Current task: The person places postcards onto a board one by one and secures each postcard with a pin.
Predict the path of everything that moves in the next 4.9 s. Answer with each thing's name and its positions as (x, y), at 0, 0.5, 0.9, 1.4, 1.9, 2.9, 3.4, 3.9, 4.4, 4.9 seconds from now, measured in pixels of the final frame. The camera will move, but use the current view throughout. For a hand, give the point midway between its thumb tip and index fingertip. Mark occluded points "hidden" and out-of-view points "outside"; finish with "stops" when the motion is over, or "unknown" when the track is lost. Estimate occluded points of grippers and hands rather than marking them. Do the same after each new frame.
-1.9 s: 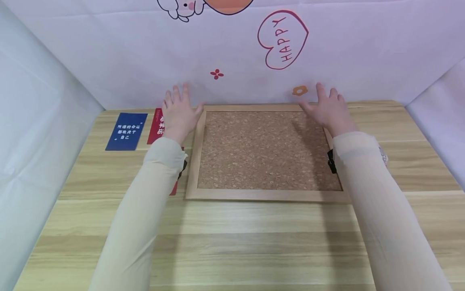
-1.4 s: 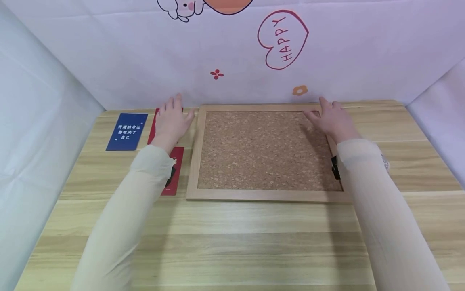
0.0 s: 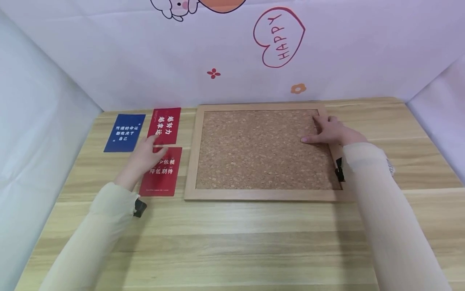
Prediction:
red postcard reading 减少依赖 降低期待: (161, 171) (161, 171) (162, 172) (162, 171) (163, 169) (189, 153) (211, 152) (220, 152) stops
left hand: (167, 142) (168, 151) (169, 154) (168, 152) (166, 146) (181, 125) (203, 124) (216, 131) (216, 133) (217, 134)

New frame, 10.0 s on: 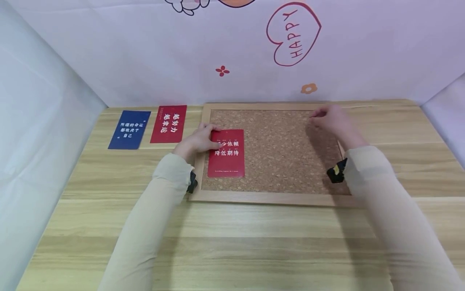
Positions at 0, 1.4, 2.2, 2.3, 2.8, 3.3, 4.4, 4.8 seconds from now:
small metal pushpin: (311, 118) (227, 131) stops
right hand: (314, 119) (232, 130) stops

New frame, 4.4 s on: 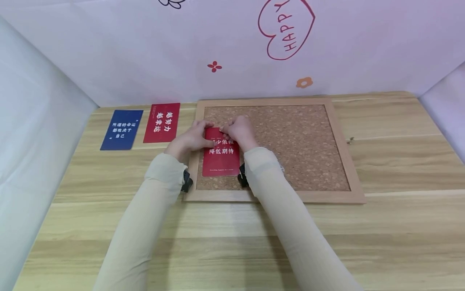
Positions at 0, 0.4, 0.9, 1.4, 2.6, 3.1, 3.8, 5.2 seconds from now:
right hand: (227, 131) (227, 131) (227, 130) (228, 130) (228, 131) (227, 131) (229, 131) (239, 132)

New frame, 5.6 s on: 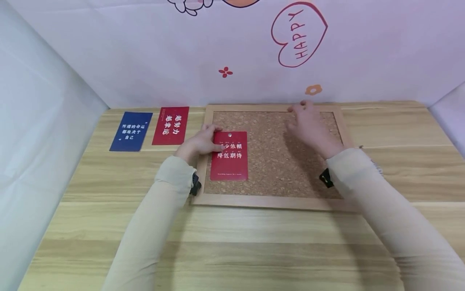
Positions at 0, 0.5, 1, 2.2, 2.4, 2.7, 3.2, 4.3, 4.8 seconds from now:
right hand: (292, 116) (325, 115) (330, 118) (337, 123) (339, 122) stops

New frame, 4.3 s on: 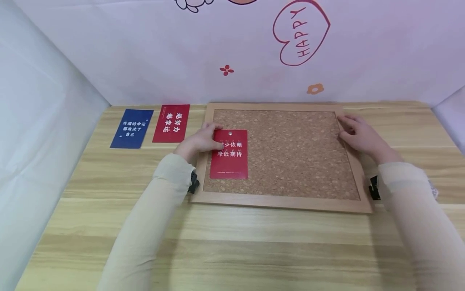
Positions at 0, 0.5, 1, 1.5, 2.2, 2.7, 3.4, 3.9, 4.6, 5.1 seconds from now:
left hand: (228, 136) (226, 134) (203, 120) (183, 122) (178, 126) (180, 127) (181, 128) (180, 131) stops

